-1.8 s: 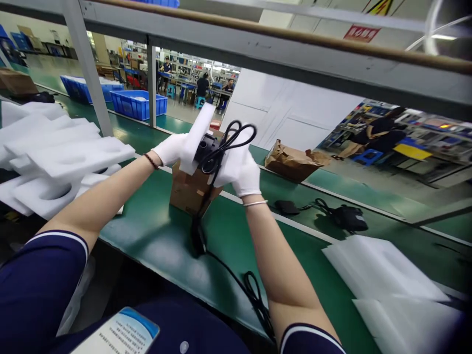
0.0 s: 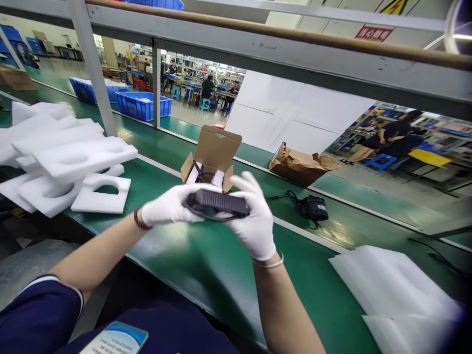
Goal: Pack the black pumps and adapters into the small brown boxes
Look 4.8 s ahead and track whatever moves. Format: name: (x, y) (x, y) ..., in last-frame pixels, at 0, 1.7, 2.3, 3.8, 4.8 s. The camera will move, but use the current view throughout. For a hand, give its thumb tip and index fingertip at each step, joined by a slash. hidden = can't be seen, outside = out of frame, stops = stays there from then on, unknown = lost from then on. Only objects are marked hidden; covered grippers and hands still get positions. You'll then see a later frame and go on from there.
black power adapter with cable: (218, 204) (212, 202) (209, 196) (204, 199) (203, 200)
left hand: (208, 220)/(216, 189) (205, 218)/(208, 206) (201, 205)/(204, 204) (200, 187)/(216, 186) (199, 209)/(198, 195)
right hand: (215, 206)/(229, 193) (197, 187)/(197, 185) (193, 187)/(195, 185) (214, 195)/(223, 187) (195, 207)/(199, 193)

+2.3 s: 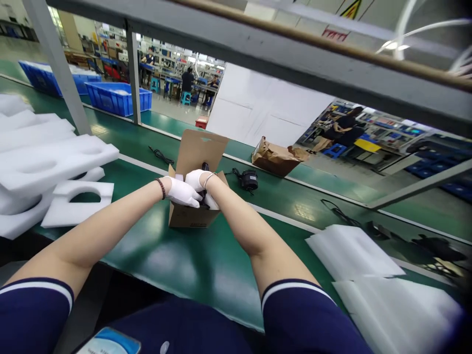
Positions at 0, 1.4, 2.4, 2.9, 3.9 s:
black power adapter with cable: (202, 197) (197, 200) (197, 202) (191, 191) hidden
left hand: (194, 207)/(197, 205) (191, 188)/(208, 185) (192, 211)/(190, 196) (182, 187)/(180, 169) (175, 196)/(163, 179)
right hand: (184, 189)/(186, 185) (207, 195)/(215, 186) (189, 209)/(190, 194) (197, 215)/(194, 192) (211, 183)/(202, 187)

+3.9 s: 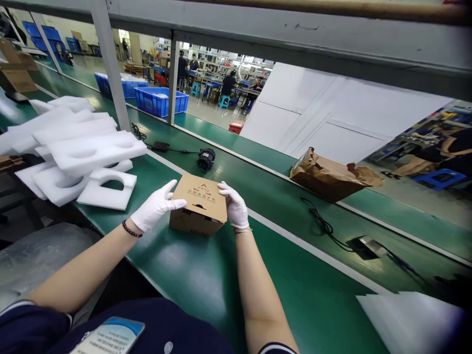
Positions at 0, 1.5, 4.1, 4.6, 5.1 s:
small brown cardboard box: (199, 205) (200, 203) (192, 146) stops
small brown cardboard box: hidden hidden outside (248, 246) (219, 296)
left hand: (183, 198)/(177, 178) (192, 222)/(180, 211) (272, 275)/(299, 248) (226, 211)/(216, 179) (206, 290)/(217, 283)
right hand: (228, 192)/(218, 194) (199, 220)/(198, 217) unknown

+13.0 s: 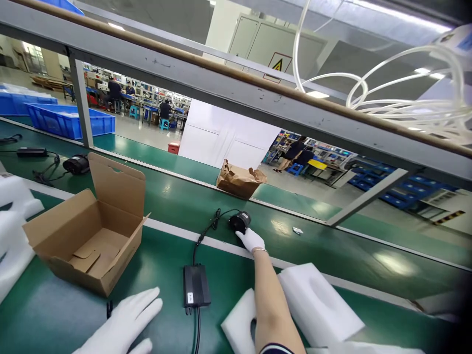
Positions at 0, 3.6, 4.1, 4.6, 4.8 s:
black pump with cord: (240, 222) outside (11, 343) outside outside
white foam end cap: (242, 323) (242, 323) (242, 323) (242, 323) (92, 309)
left hand: (146, 334)/(164, 304) outside outside/(5, 329) unknown
right hand: (236, 229)/(241, 231) outside outside outside/(86, 339) outside

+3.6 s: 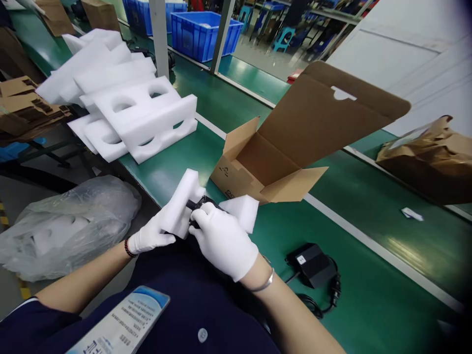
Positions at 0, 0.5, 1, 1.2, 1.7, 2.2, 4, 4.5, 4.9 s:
black pump with cord: (203, 208) (212, 215) (212, 221) (211, 225) (208, 232) (213, 227) (206, 223) (267, 103) (255, 133)
white foam end cap: (181, 203) (192, 218) (191, 207) (197, 190) (190, 213) (194, 214) hidden hidden hidden
white foam end cap: (242, 211) (242, 211) (242, 211) (243, 229) (241, 237) (245, 235) (234, 227) (341, 104) (280, 133)
left hand: (180, 235)/(185, 205) (201, 234)/(202, 203) unknown
right hand: (195, 226)/(197, 226) (200, 238)/(201, 237) (272, 254)/(274, 249) (277, 303)/(280, 292) (416, 315)/(340, 278) (215, 216)/(224, 208) (238, 226)/(242, 206) (336, 108)/(361, 75) (286, 134)/(283, 135)

